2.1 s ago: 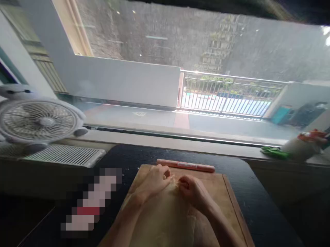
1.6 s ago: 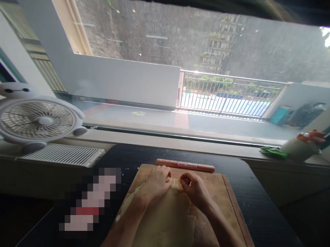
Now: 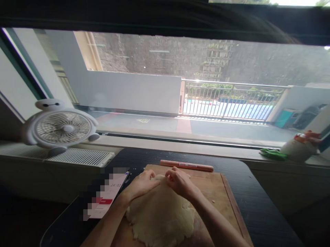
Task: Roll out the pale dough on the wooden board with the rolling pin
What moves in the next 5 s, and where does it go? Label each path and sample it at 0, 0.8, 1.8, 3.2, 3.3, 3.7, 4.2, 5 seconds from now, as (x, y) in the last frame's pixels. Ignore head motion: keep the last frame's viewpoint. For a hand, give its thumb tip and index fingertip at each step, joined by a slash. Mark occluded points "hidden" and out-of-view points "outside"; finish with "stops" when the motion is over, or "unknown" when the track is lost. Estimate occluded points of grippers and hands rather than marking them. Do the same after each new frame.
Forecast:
pale dough sheet: (161, 209) (146, 198) (161, 159) (164, 198) (164, 197) (166, 199) stops
left hand: (158, 181)/(155, 181) (150, 175)/(153, 178) (162, 162)/(166, 160) (185, 207)/(191, 199) (186, 205)/(192, 197) (188, 196)/(189, 198) (188, 191)/(188, 191) (185, 192)/(188, 191)
right hand: (171, 178)/(169, 178) (178, 182)/(178, 184) (187, 184)/(186, 187) (200, 191)/(199, 192) (199, 196)/(199, 198) (196, 199)/(192, 194) (198, 189)/(195, 192) (194, 186)/(194, 190)

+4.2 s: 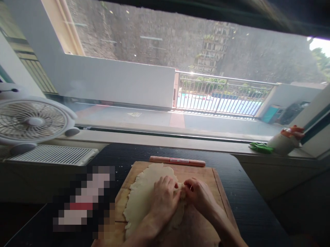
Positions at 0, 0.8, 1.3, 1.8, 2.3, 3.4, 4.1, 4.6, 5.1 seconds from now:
wooden rolling pin with red and white label: (177, 161) (177, 161) (177, 161) (178, 161) (176, 161) (151, 195) (149, 195) (149, 199) (151, 191)
left hand: (178, 190)/(178, 190) (175, 191)/(179, 189) (178, 192)/(182, 185) (180, 195)/(183, 189) (166, 168)/(172, 162) (142, 190)/(137, 196) (141, 199)/(139, 197) (144, 199)/(140, 194) (145, 192)/(141, 194)
right hand: (188, 186)/(186, 189) (185, 183)/(185, 187) (186, 177)/(183, 177) (188, 161)/(183, 159) (193, 166)/(190, 165) (167, 171)/(166, 168) (168, 176)/(170, 165) (168, 172)/(170, 162) (166, 164)/(170, 156)

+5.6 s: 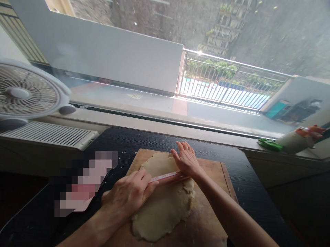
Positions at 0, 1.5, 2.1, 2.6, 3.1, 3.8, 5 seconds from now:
wooden rolling pin with red and white label: (156, 180) (155, 187) (157, 189) (156, 184) (156, 192) stops
left hand: (153, 188)/(148, 189) (152, 196)/(157, 182) (154, 195)/(158, 180) (155, 194)/(159, 181) (156, 197)/(162, 185) stops
right hand: (175, 156)/(179, 147) (175, 161)/(177, 152) (174, 160)/(175, 151) (175, 158)/(177, 150) (177, 164)/(177, 156) (174, 160)/(175, 151) (175, 161)/(175, 153)

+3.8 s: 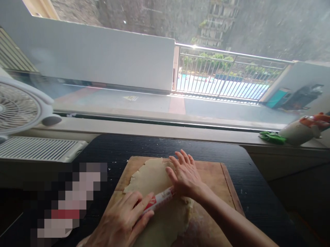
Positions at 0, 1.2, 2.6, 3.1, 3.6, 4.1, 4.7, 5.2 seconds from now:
wooden rolling pin with red and white label: (149, 204) (149, 204) (149, 203) (134, 215) (137, 220) (137, 218) (134, 215) (132, 221)
small dough scrap: hidden hidden (190, 202) (190, 202) (185, 196) (197, 184) outside outside
left hand: (147, 211)/(155, 195) (148, 213)/(154, 195) (153, 210)/(154, 200) (140, 225)/(143, 210) (141, 231)/(145, 216) (141, 229)/(144, 215) (136, 220)/(139, 211) (138, 234)/(147, 218)
right hand: (167, 165)/(169, 155) (168, 167)/(170, 157) (172, 169)/(173, 158) (198, 172)/(193, 167) (191, 195)/(186, 193) (200, 181)/(194, 183) outside outside

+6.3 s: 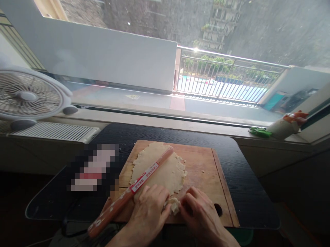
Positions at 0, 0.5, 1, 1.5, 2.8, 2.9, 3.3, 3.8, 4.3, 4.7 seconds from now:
wooden rolling pin with red and white label: (140, 182) (140, 182) (142, 178) (141, 180) (142, 178) (143, 178) (142, 178) (142, 179) (143, 179) (149, 178)
small dough scrap: (175, 207) (173, 206) (167, 211) (173, 209) (180, 159) (179, 158) (177, 156) (179, 158) (178, 159) (181, 162)
left hand: (168, 203)/(168, 204) (167, 197)/(168, 197) (151, 185)/(152, 184) (143, 183)/(144, 182) (142, 183)/(143, 181) (142, 183)/(143, 181) (142, 184)/(144, 182) (142, 183)/(144, 181) (143, 183)/(145, 177) (148, 181)/(153, 171)
right hand: (184, 206)/(184, 208) (182, 209)/(178, 209) (174, 218)/(165, 210) (182, 209)/(174, 207) (182, 160)/(181, 162) (182, 160)/(181, 164) (182, 157)/(178, 160) (186, 161)/(185, 164) (183, 157)/(181, 160) (190, 142)/(186, 140)

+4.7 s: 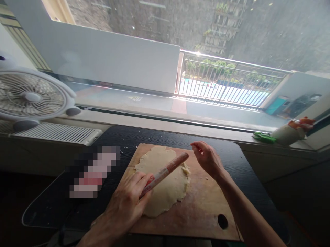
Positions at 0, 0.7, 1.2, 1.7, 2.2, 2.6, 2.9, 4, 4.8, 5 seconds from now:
pale dough sheet: (161, 181) (161, 181) (161, 181) (161, 181) (161, 181) (161, 181) (159, 183) (163, 177) (163, 191) (163, 191)
wooden rolling pin with red and white label: (152, 185) (160, 176) (159, 180) (158, 179) (159, 182) (155, 170) (163, 174) (205, 156) (174, 161) (151, 171)
left hand: (151, 189)/(156, 177) (162, 179)/(166, 169) (157, 183)/(162, 172) (155, 186)/(161, 171) (155, 187)/(160, 174) (149, 158)/(149, 153) (153, 157)/(148, 157) (168, 198)/(169, 204) (155, 172)/(159, 160) (145, 177)/(150, 167)
right hand: (194, 147)/(190, 146) (174, 152)/(174, 145) (174, 154)/(174, 146) (168, 151)/(169, 142) (171, 154)/(172, 146) (175, 142)/(173, 144) (184, 187)/(182, 184) (214, 170)/(209, 165) (199, 163)/(195, 162) (175, 162)/(169, 159)

